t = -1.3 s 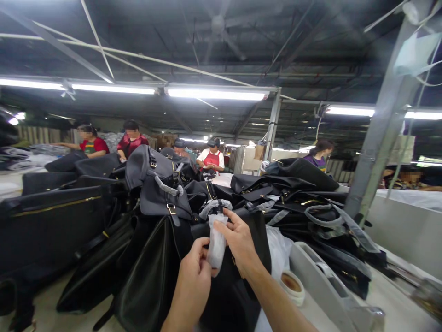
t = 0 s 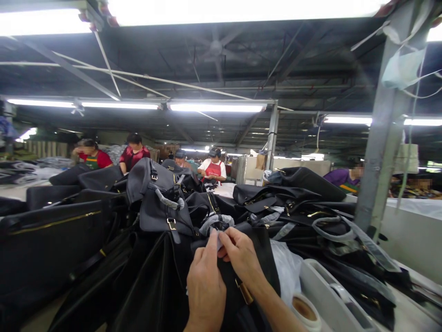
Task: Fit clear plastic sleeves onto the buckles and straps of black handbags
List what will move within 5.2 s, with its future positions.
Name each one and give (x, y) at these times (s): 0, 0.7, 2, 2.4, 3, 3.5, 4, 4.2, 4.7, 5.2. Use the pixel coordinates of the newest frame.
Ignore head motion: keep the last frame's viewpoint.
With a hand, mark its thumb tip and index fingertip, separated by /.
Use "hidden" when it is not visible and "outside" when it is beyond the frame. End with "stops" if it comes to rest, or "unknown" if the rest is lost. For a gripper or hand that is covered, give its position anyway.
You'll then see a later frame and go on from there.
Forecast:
long clear plastic sleeve: (217, 241) (213, 247) (223, 275) (221, 274) (219, 273) (218, 272) (222, 261) (221, 260) (220, 260) (219, 284)
left hand: (211, 257)/(215, 231) (216, 257)/(210, 230) (231, 246)/(224, 244) unknown
right hand: (218, 232)/(220, 245) (220, 235)/(221, 240) (221, 236)/(225, 227) (333, 261)/(339, 275) (370, 307)/(381, 321) outside (217, 251)/(223, 258) (219, 248)/(227, 257) (219, 249)/(227, 257) (218, 250)/(220, 248)

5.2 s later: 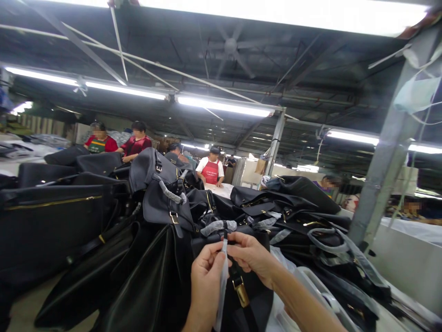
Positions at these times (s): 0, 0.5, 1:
left hand: (229, 252)/(226, 246) (227, 249)/(214, 249) (226, 251)/(218, 252)
right hand: (224, 248)/(224, 247) (226, 247)/(220, 236) (223, 248)/(217, 236)

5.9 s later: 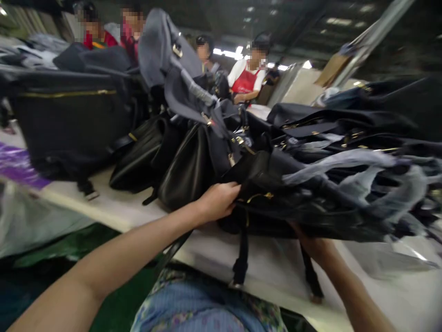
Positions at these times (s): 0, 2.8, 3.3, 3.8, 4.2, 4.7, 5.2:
black handbag with gold buckle and wrapped handles: (304, 198) hidden hidden (297, 207) (296, 211) stops
small clear plastic sleeve: hidden hidden hidden (253, 234) (268, 223) (274, 209) (281, 210)
right hand: (291, 223)/(289, 208) (282, 189)/(285, 188) (325, 171)/(332, 177) (259, 226)/(255, 235) (276, 204)/(269, 221) (286, 207)/(267, 221) (287, 207)/(272, 219)

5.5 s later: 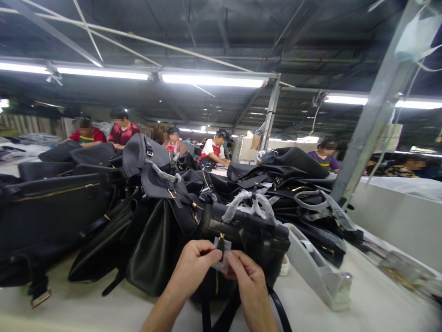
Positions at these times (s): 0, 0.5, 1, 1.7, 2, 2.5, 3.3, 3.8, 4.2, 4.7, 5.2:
left hand: (222, 253)/(222, 262) (221, 253)/(218, 262) (223, 252)/(217, 264) (223, 254)/(217, 269) (219, 259)/(219, 276) (219, 254)/(221, 268) (223, 249)/(218, 269) (224, 249)/(218, 266) (223, 250)/(217, 265) (227, 250)/(219, 263) (223, 255)/(217, 268)
right hand: (227, 252)/(221, 262) (227, 254)/(220, 260) (225, 255)/(221, 264) (223, 250)/(220, 260) (224, 248)/(221, 258) (224, 247)/(222, 263) (223, 251)/(219, 260) (223, 244)/(226, 265) (223, 255)/(219, 253) (217, 263)/(216, 251) (222, 245)/(219, 254)

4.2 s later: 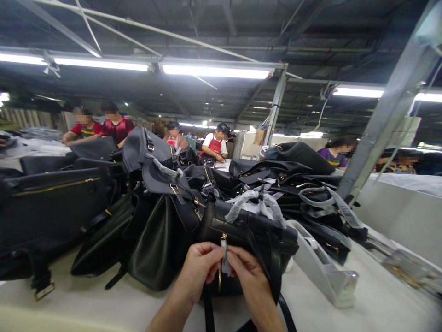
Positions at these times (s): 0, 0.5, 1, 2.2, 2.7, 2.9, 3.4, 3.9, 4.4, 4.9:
small clear plastic sleeve: (225, 258) (225, 258) (224, 259) hidden (217, 248) (216, 249) (220, 250) (224, 249) (222, 255) (223, 257)
right hand: (226, 252)/(222, 250) (220, 261)/(219, 248) (226, 242)/(222, 251) (339, 243)/(346, 258) (355, 267)/(362, 276) (358, 296)/(371, 313) (218, 247)/(224, 262) (229, 242)/(233, 256) (229, 241)/(234, 253) (230, 242)/(240, 253)

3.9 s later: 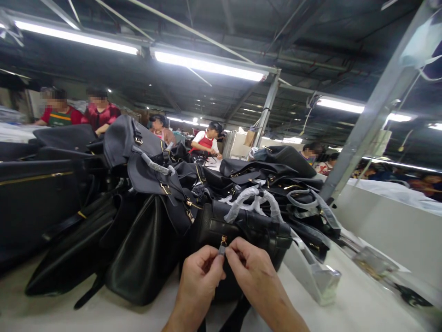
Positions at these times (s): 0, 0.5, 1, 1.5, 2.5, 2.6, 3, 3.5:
small clear plastic sleeve: (222, 257) (220, 264) (221, 267) (224, 265) (224, 270) (225, 269) (227, 267) (219, 265)
left hand: (225, 256)/(225, 270) (227, 254)/(224, 270) (229, 257)/(221, 269) (229, 264)/(218, 265) (225, 250)/(218, 260) (226, 251)/(220, 260) (223, 256)/(221, 264) (227, 249)/(221, 264)
right hand: (227, 249)/(230, 265) (226, 248)/(231, 261) (228, 249)/(238, 261) (224, 248)/(225, 259) (227, 247)/(228, 266) (230, 244)/(232, 267) (225, 244)/(227, 264) (225, 257)/(215, 272)

